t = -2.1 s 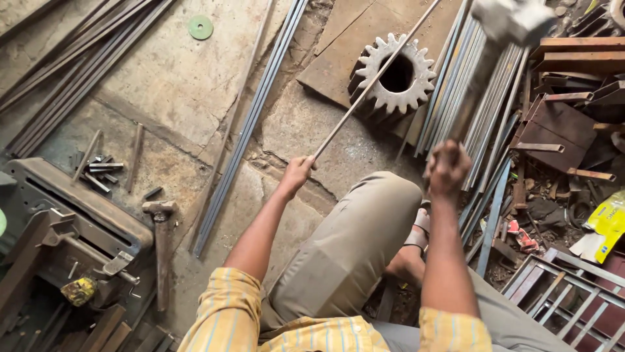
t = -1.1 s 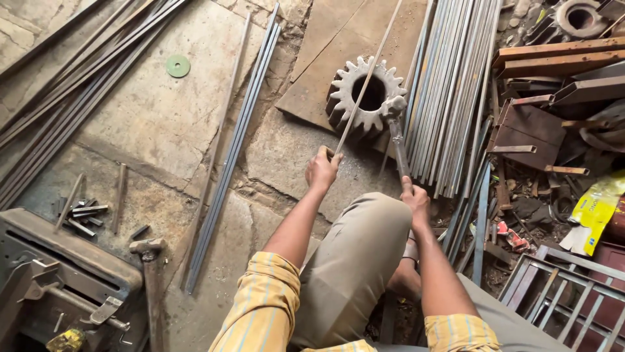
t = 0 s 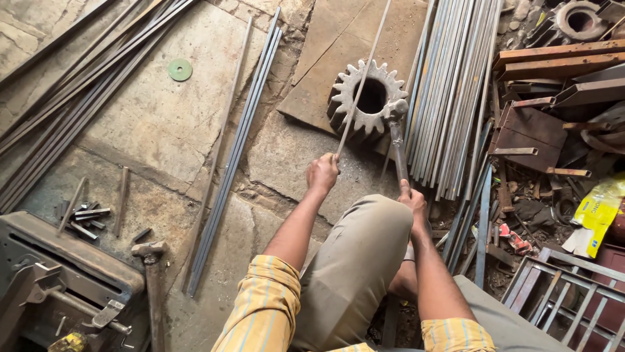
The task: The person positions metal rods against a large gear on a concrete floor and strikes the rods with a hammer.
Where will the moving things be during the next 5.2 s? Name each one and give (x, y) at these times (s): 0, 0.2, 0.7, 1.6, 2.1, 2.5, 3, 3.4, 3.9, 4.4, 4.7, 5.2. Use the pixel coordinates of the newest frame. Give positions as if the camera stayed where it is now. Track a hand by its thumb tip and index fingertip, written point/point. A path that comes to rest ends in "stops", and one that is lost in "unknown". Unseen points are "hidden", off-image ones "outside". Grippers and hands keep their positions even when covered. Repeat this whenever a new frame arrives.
metal-handled hammer: (398, 147) (398, 146) (398, 147) (396, 148) (402, 171) (403, 169) (399, 145) (388, 145) (390, 146) (391, 148) (393, 148) (396, 150)
brown metal rod: (362, 83) (361, 83) (360, 84) (359, 91) (431, 42) (443, 42) (361, 86) (299, 132) (299, 149) stops
brown metal rod: (218, 151) (218, 151) (218, 151) (218, 151) (218, 151) (218, 151) (218, 151) (218, 151) (218, 151) (208, 140) (255, 126) (338, 98)
left hand: (336, 156)/(334, 160) (336, 156)/(336, 153) (337, 156)/(335, 155) (341, 168)/(344, 176) (435, 76)/(462, 91) (440, 66)/(472, 73) (351, 137)/(352, 151) (277, 213)/(274, 218) (209, 225)/(200, 225) (191, 221)/(183, 221) (244, 212)/(242, 212) (322, 163)/(323, 159)

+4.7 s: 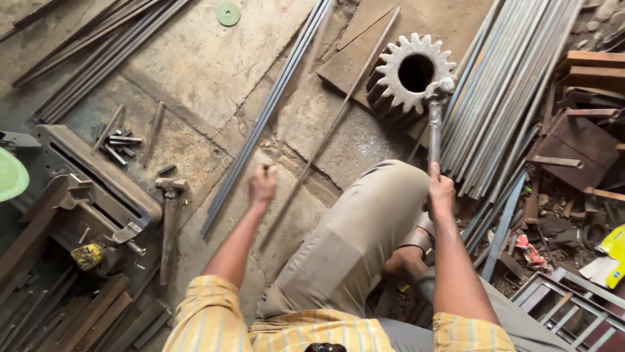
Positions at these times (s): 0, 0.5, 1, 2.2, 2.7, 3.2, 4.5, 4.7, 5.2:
metal-handled hammer: (435, 129) (438, 131) (434, 130) (436, 155) (436, 154) (433, 131) (431, 124) stops
brown metal rod: (298, 86) (385, 73) (383, 78) (505, 22) (513, 22) (401, 62) (397, 68) (400, 68) (394, 75)
left hand: (274, 167)/(271, 167) (358, 134)/(359, 131) (349, 153)/(352, 157) (502, 35)/(535, 40) (507, 25)/(537, 33) (390, 89)/(390, 103) (365, 123)/(367, 134) (375, 124)/(373, 122) (352, 163)/(348, 163)

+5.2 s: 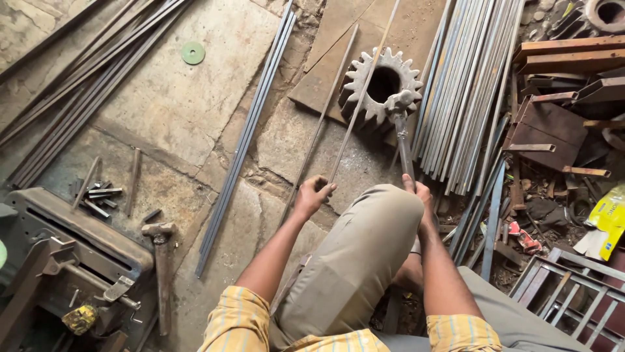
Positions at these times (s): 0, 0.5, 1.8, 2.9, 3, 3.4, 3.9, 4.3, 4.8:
metal-handled hammer: (403, 140) (402, 140) (402, 146) (397, 142) (397, 144) (495, 87) (425, 93) (426, 145) (399, 115)
brown metal rod: (362, 93) (361, 93) (315, 157) stops
blue-gray metal rod: (245, 134) (245, 134) (245, 134) (246, 131) (266, 123) (308, 162) (318, 177) (355, 119) (450, 70)
left hand: (334, 185)/(331, 185) (330, 185)/(332, 190) (242, 222)/(227, 212) (232, 206)/(224, 208) (240, 214)/(235, 219) (257, 251)/(257, 257) (249, 270)/(246, 286) (305, 212)/(302, 203) (455, 131)/(484, 127)
right hand: (406, 176)/(404, 192) (405, 176)/(403, 191) (405, 182)/(404, 200) (400, 176)/(398, 193) (403, 177)/(399, 194) (474, 158)/(452, 169) (433, 117)/(430, 140) (427, 180)/(430, 193) (406, 188)/(413, 196)

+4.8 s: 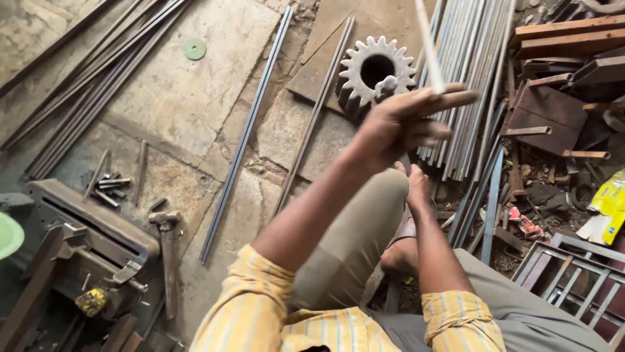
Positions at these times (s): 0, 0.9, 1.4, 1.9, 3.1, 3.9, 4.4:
metal-handled hammer: (390, 95) (395, 116) (407, 131) (539, 60) (412, 119) (401, 95) (430, 90)
blue-gray metal rod: (427, 39) (451, 34) (377, 62) (388, 40) (363, 77) (434, 44) (363, 72)
left hand: (425, 90)/(453, 86) (452, 49)/(475, 81) (335, 151)/(336, 165) (352, 116)/(352, 125) (331, 167)/(330, 178) (426, 56)/(458, 78) (330, 137)/(332, 149)
right hand: (398, 165)/(405, 174) (401, 173)/(403, 178) (410, 168)/(403, 188) (467, 123)/(444, 118) (416, 152)/(413, 173) (408, 161)/(409, 176) (433, 135)/(417, 152)

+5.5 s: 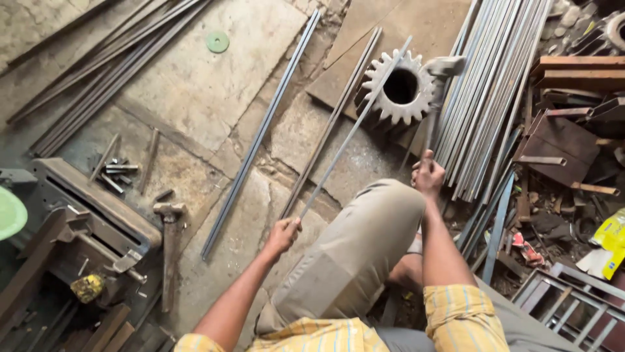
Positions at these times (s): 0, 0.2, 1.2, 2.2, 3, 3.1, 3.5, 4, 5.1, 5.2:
metal-handled hammer: (434, 112) (423, 129) (415, 134) hidden (429, 77) (417, 88) (419, 128) (419, 134) stops
blue-gray metal rod: (350, 137) (353, 118) (478, 95) (405, 97) (336, 145) (337, 144) (314, 169) outside (515, 125) (519, 124)
left hand: (299, 218)/(299, 229) (310, 194)/(310, 205) (481, 126)/(503, 154) (391, 110)/(415, 126) (275, 232)/(279, 239) (275, 233)/(280, 240) (284, 213)/(284, 214) outside/(305, 1) (514, 185)/(542, 178) (519, 188)/(551, 183)
right hand: (427, 148)/(414, 167) (423, 162)/(414, 181) (438, 195)/(433, 180) (421, 178)/(411, 189) (428, 122)/(422, 133) (424, 123)/(418, 141) (421, 160)/(416, 180) (423, 161)/(418, 180) (423, 176)/(415, 186) (426, 174)/(416, 183)

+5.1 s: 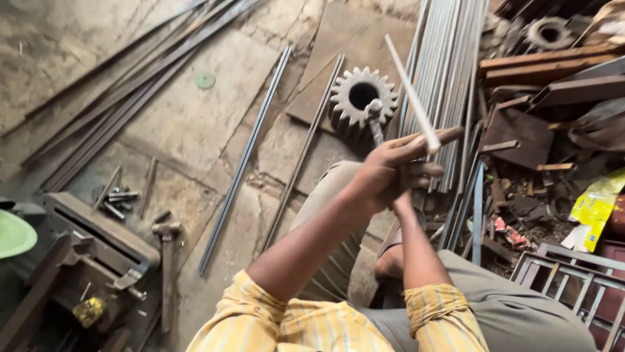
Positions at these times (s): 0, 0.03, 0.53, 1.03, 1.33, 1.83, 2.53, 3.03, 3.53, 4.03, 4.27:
metal-handled hammer: (378, 134) (377, 135) (371, 137) (371, 139) (376, 143) (386, 88) (382, 135) (439, 76) (430, 70) (397, 114) (433, 82)
blue-gray metal rod: (410, 93) (409, 90) (396, 76) (373, 81) (339, 108) (304, 155) (271, 203) (260, 213) (258, 211) (256, 210) (256, 206)
left hand: (417, 136)/(443, 131) (419, 136)/(446, 132) (413, 113)/(441, 131) (372, 106)/(409, 112) (316, 157)/(314, 170) (251, 233)/(251, 245) (225, 261)/(221, 263) (215, 261)/(210, 268) (219, 247)/(215, 255) (218, 242)/(211, 256) (218, 239)/(208, 258)
right hand: (389, 171)/(385, 183) (392, 169)/(385, 179) (414, 171)/(395, 157) (394, 183)/(396, 188) (382, 171)/(378, 191) (382, 125)/(380, 140) (389, 168)/(396, 168) (417, 112)/(423, 117) (420, 111)/(427, 117) (403, 150)/(409, 151) (416, 123)/(423, 128)

